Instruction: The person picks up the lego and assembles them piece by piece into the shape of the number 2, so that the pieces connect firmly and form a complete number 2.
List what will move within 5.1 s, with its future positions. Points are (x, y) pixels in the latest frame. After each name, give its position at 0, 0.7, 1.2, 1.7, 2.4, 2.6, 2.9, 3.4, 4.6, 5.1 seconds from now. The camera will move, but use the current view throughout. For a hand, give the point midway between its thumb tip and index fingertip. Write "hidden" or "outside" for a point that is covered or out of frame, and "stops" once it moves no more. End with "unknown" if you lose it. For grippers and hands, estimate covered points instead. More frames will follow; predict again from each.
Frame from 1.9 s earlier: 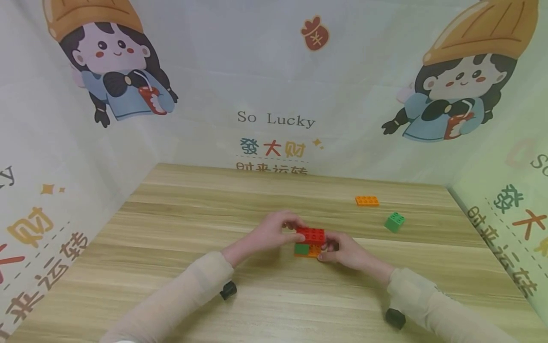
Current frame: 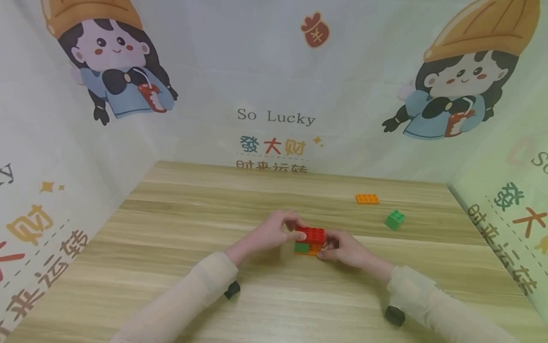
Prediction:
right hand: (308, 244) (307, 243) (307, 243) (307, 243) (310, 242) (318, 229) (332, 216) (352, 203) (378, 210) (381, 215)

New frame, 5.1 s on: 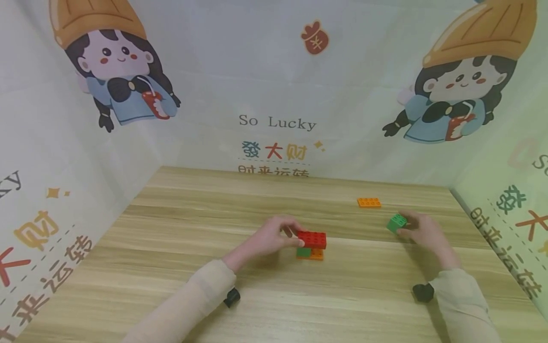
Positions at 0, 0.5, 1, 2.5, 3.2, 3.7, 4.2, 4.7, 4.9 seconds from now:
green lego brick: (396, 223) (395, 223) (388, 219) (341, 219) (330, 223) (324, 227) (321, 231) stops
right hand: (382, 218) (383, 218) (375, 215) (331, 215) (321, 218) (315, 222) stops

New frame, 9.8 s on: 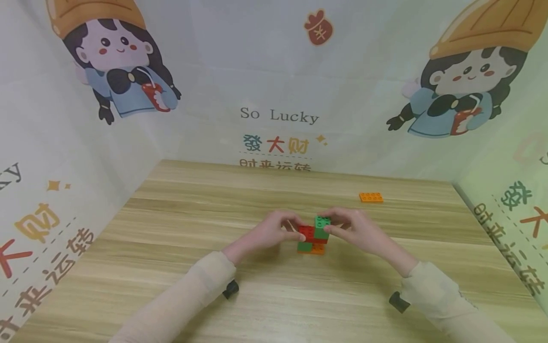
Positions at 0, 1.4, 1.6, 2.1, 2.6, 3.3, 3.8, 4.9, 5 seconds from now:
right hand: (311, 219) (323, 207) (326, 202) (339, 192) (350, 188) (352, 195) stops

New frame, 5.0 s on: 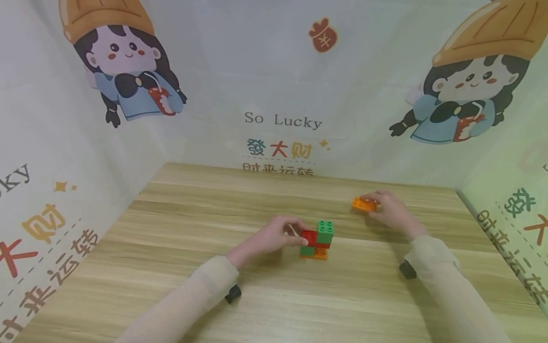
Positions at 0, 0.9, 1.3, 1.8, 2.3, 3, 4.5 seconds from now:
flat orange lego plate: (364, 205) (367, 200) (363, 198) (352, 197) (339, 196) (326, 205) (319, 223)
right hand: (352, 203) (354, 199) (352, 198) (343, 196) (330, 196) (318, 205) (313, 221)

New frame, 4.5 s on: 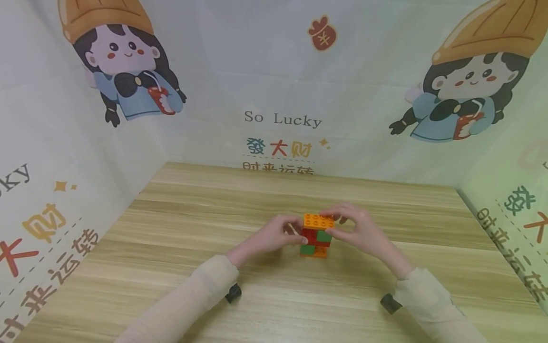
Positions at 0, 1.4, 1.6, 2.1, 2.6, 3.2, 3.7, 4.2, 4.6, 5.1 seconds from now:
red lego brick: (313, 238) (313, 239) (313, 239) (313, 239) (313, 239) (314, 237) (315, 231) (317, 228) (316, 225) (317, 222)
green lego brick: (307, 250) (308, 249) (308, 249) (308, 249) (307, 249) (308, 247) (308, 243) (307, 239) (308, 237) (309, 233)
green lego brick: (324, 235) (324, 236) (325, 236) (324, 236) (324, 236) (324, 233) (324, 224) (325, 219) (324, 216) (325, 212)
flat orange lego plate: (319, 221) (318, 223) (319, 221) (319, 222) (318, 222) (317, 219) (318, 211) (319, 205) stops
left hand: (300, 232) (300, 232) (299, 233) (299, 233) (300, 232) (300, 230) (300, 223) (301, 219) (297, 221) (297, 226)

